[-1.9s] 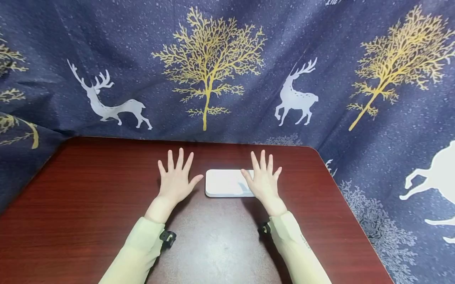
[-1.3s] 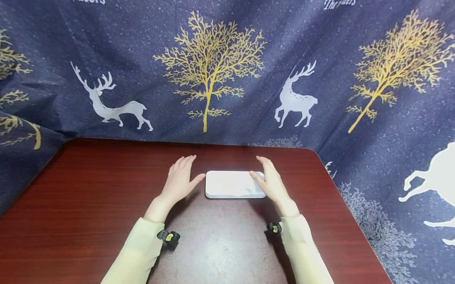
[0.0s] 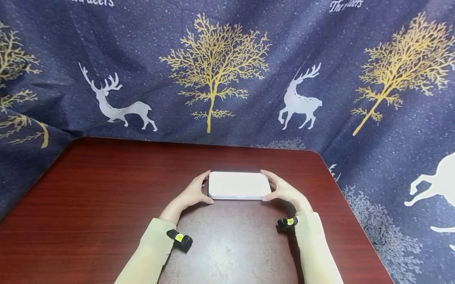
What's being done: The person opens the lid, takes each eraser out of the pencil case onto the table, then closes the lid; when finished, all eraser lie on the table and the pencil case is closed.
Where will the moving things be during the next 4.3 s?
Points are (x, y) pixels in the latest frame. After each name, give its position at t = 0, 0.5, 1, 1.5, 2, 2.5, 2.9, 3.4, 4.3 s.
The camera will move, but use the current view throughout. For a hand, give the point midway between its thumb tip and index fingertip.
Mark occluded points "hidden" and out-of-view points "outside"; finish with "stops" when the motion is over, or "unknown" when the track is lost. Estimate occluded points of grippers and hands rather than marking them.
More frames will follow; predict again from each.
white hinged pencil case: (239, 185) (239, 185) (239, 186) (240, 184) (239, 183) (239, 177) stops
right hand: (261, 185) (261, 185) (261, 186) (263, 181) (265, 173) (266, 162) (265, 161) stops

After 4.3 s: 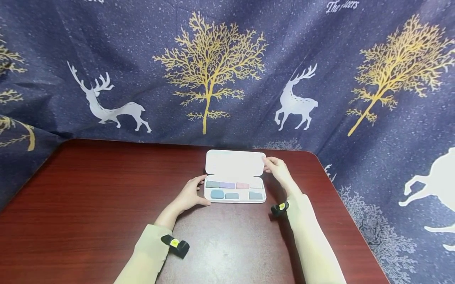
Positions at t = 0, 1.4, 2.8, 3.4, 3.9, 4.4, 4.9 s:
left hand: (207, 190) (207, 190) (214, 184) (247, 177) (256, 182) (257, 185) (256, 188)
right hand: (263, 160) (263, 186) (262, 190) stops

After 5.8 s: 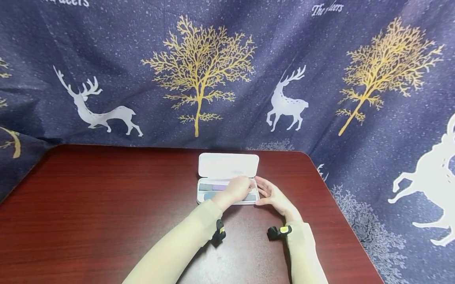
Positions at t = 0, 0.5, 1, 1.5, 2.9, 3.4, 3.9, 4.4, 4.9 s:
pale yellow eraser: hidden hidden hidden (252, 187) (198, 181) (190, 185) stops
left hand: (253, 189) (253, 189) (252, 190) (252, 188) (196, 181) (190, 183) stops

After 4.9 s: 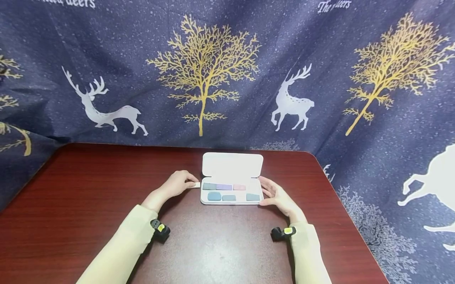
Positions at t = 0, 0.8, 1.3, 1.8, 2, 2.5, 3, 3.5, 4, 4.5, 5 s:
left hand: (196, 184) (194, 180) (211, 178) (233, 185) (239, 185) (244, 188) stops

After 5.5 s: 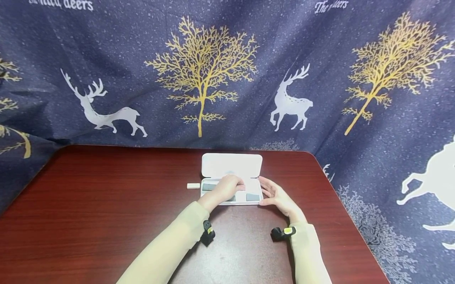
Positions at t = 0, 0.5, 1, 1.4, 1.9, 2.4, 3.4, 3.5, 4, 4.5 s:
pink eraser: (242, 188) (241, 188) (235, 185) (219, 182) (199, 179) (182, 180) (180, 186) stops
left hand: (245, 188) (244, 188) (238, 186) (222, 183) (201, 179) (184, 180) (184, 185) stops

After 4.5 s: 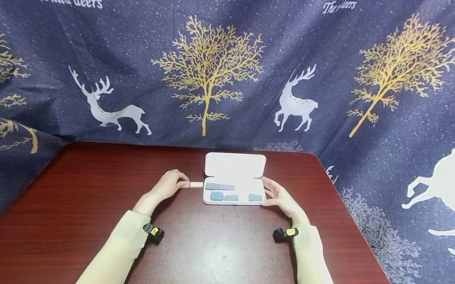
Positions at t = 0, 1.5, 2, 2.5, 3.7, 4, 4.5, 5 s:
left hand: (187, 183) (223, 184) (230, 188) (230, 189) (231, 188) stops

